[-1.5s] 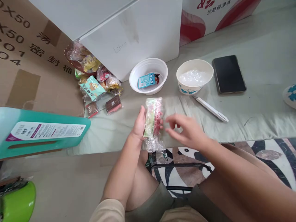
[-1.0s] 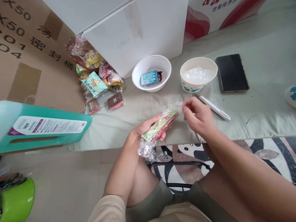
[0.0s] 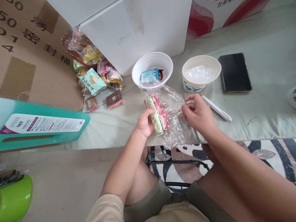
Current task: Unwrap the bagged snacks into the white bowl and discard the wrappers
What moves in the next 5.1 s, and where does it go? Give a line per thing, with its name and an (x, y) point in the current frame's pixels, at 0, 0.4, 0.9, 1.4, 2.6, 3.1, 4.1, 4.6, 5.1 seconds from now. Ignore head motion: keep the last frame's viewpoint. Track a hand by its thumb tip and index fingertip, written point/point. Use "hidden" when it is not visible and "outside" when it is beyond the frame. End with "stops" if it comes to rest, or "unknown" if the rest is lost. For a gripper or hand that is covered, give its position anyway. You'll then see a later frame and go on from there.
green and red snack stick packets: (156, 113) (161, 118) (164, 117) (166, 115) (167, 109) (181, 107) (148, 74) stops
clear plastic wrap: (167, 114) (168, 108) (170, 109) (173, 114) (154, 119) (145, 118) (141, 142) (162, 115) (161, 117)
left hand: (156, 110)/(159, 104) (162, 116)/(167, 107) (168, 114)/(168, 104) (159, 110)/(152, 103) (123, 101)/(138, 108) (103, 108)/(106, 112) (123, 118)/(123, 123) (132, 106)/(141, 101) (132, 105)/(130, 107)
right hand: (182, 107)/(184, 103) (165, 122)/(166, 117) (177, 110)/(179, 105) (177, 108)/(178, 111) (154, 121)/(161, 103) (173, 108)/(178, 97) (153, 144)/(150, 123) (175, 111)/(174, 118) (187, 103)/(188, 114)

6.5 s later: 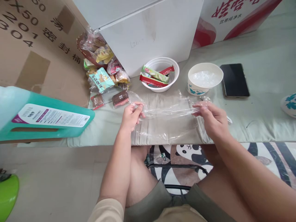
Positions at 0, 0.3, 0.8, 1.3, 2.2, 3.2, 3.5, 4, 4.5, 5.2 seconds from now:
clear plastic wrap: (166, 115) (167, 116) (162, 119) (162, 121) (159, 120) (167, 118) (161, 119) (183, 115) (189, 115) (187, 113)
left hand: (144, 105)/(143, 106) (143, 106)/(142, 106) (142, 104)/(140, 105) (143, 105)/(141, 106) (144, 105)/(141, 106) (146, 106)/(143, 107) (139, 102)/(137, 103) (151, 114)/(150, 105) (151, 112)/(149, 105) (144, 114)/(141, 114)
right hand: (197, 108)/(192, 111) (203, 106)/(193, 107) (190, 112)/(188, 113) (187, 120)/(180, 114) (182, 120)/(180, 113) (228, 103)/(226, 89) (183, 117)/(184, 109) (212, 100)/(215, 102) (219, 98)/(224, 99) (224, 96)/(231, 97)

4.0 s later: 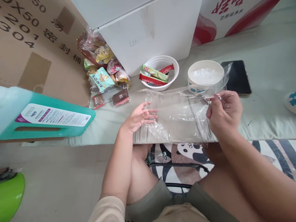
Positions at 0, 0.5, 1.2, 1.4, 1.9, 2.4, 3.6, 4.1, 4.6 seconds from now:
clear plastic wrap: (183, 113) (189, 113) (187, 111) (196, 111) (238, 140) (239, 172) (178, 122) (175, 112) (180, 116)
left hand: (150, 112)/(150, 104) (150, 110)/(149, 103) (144, 112)/(140, 113) (140, 106)/(139, 110) (192, 133)/(185, 143) (216, 165)/(221, 155) (146, 114)/(146, 113) (146, 105)/(145, 103) (148, 116)/(150, 112)
right hand: (212, 97)/(215, 99) (219, 95)/(224, 96) (225, 93)/(232, 94) (224, 94)/(237, 95) (254, 93)/(243, 100) unknown

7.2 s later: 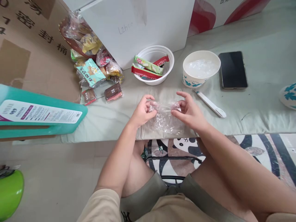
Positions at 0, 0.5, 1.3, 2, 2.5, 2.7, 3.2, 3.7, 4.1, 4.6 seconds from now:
clear plastic wrap: (165, 117) (166, 111) (168, 101) (180, 101) (197, 77) (198, 76) (200, 73) (202, 70) stops
brown and pink snack packets: (113, 93) (113, 93) (113, 93) (113, 93) (113, 93) (113, 93) (111, 96) (141, 107) (166, 104) (166, 108)
clear plastic wrap: (113, 94) (113, 94) (113, 94) (113, 94) (113, 94) (113, 94) (111, 98) (141, 107) (165, 104) (165, 106)
left hand: (158, 112)/(153, 102) (161, 113)/(162, 104) (154, 105)/(151, 100) (165, 110)/(164, 103) (156, 104)/(156, 108) (148, 102)/(149, 108) (98, 97)/(100, 112) (95, 99)/(98, 113) (161, 105)/(161, 100) (164, 110)/(153, 89)
right hand: (170, 112)/(174, 94) (168, 112)/(170, 113) (171, 112)/(174, 104) (186, 105)/(191, 103) (190, 71)/(194, 76) (186, 83)/(192, 80) (111, 102)/(107, 99) (133, 115)/(131, 107) (165, 104)/(165, 102) (176, 109)/(170, 104)

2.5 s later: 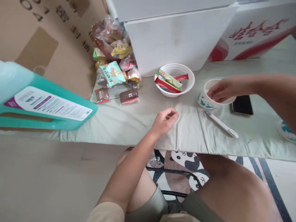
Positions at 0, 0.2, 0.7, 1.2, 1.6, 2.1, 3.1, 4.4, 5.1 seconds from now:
clear plastic wrap: (215, 97) (216, 96) (219, 94) (221, 91) stops
brown and pink snack packets: (129, 96) (129, 96) (127, 99) (155, 114) (182, 115) (180, 119) (175, 119) (175, 118) (184, 120)
clear plastic wrap: (129, 98) (129, 98) (126, 101) (155, 115) (182, 116) (179, 118) (172, 117) (171, 122) (170, 119)
left hand: (180, 115)/(178, 118) (174, 112)/(172, 117) (124, 98)/(123, 114) (121, 100)/(121, 115) (186, 117)/(183, 112) (182, 121)/(175, 100) (166, 112)/(164, 107) (168, 107)/(168, 118) (151, 104)/(152, 101)
right hand: (207, 91)/(211, 96) (201, 100)/(209, 98) (132, 105)/(126, 102) (149, 121)/(148, 113) (186, 116)/(183, 114) (193, 122)/(188, 116) (184, 127)/(182, 117) (183, 124)/(187, 114) (185, 128)/(182, 113)

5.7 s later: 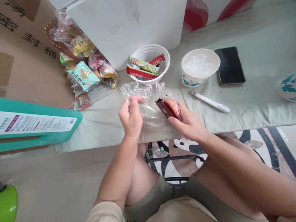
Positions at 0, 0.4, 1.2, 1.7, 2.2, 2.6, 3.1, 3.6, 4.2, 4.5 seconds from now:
brown and pink snack packets: (169, 109) (158, 120) (183, 75) (152, 60) stops
clear plastic wrap: (148, 104) (141, 121) (139, 121) (144, 118) (146, 123) (148, 119) (153, 114) (153, 112) (155, 109) (161, 107)
left hand: (132, 94)/(141, 102) (99, 81)/(112, 110) (115, 85)/(119, 98) (121, 90)/(124, 100) (127, 90)/(134, 100) (129, 92)/(136, 100) (126, 89)/(128, 97) (113, 87)/(120, 100) (119, 89)/(124, 100) (142, 112)/(141, 112)
right hand: (169, 118)/(166, 102) (164, 114)/(152, 119) (173, 88)/(173, 72) (156, 68)/(153, 53) (171, 106)/(174, 98) (167, 115)/(169, 117) (174, 106)/(175, 107) (173, 107)/(175, 110) (184, 98)/(184, 96) (193, 91)/(196, 95)

